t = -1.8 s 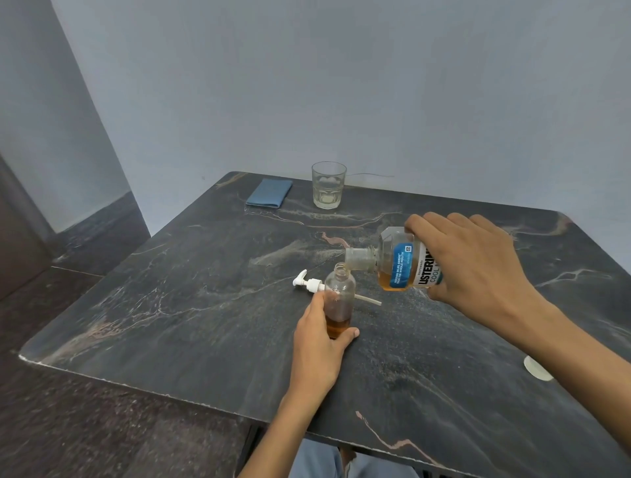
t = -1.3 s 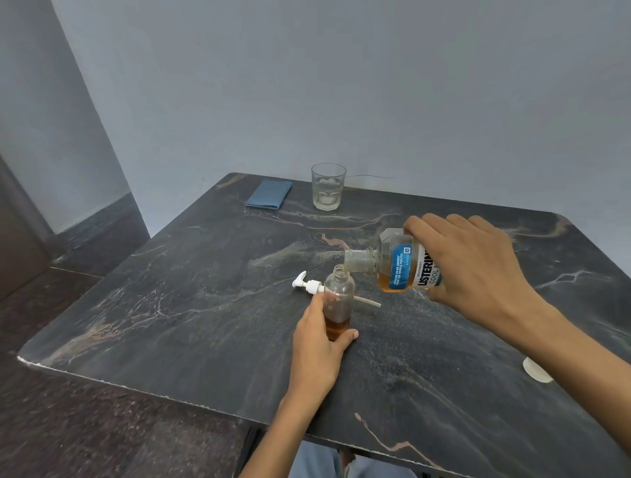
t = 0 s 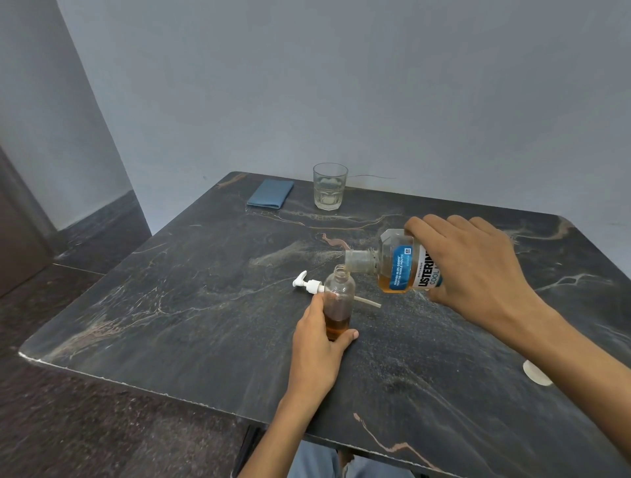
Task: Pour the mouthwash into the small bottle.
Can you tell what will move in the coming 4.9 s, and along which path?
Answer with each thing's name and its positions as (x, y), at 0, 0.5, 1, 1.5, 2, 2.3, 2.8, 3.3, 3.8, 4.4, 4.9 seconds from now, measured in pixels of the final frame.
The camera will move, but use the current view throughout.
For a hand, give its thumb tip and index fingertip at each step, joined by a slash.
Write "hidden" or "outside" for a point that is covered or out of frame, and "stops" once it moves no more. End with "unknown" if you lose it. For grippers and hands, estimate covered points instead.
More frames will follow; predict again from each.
left hand: (360, 329)/(343, 301) (362, 327)/(343, 303) (365, 318)/(346, 303) (358, 307)/(348, 303) (358, 308)/(347, 304) (359, 311)/(345, 301) stops

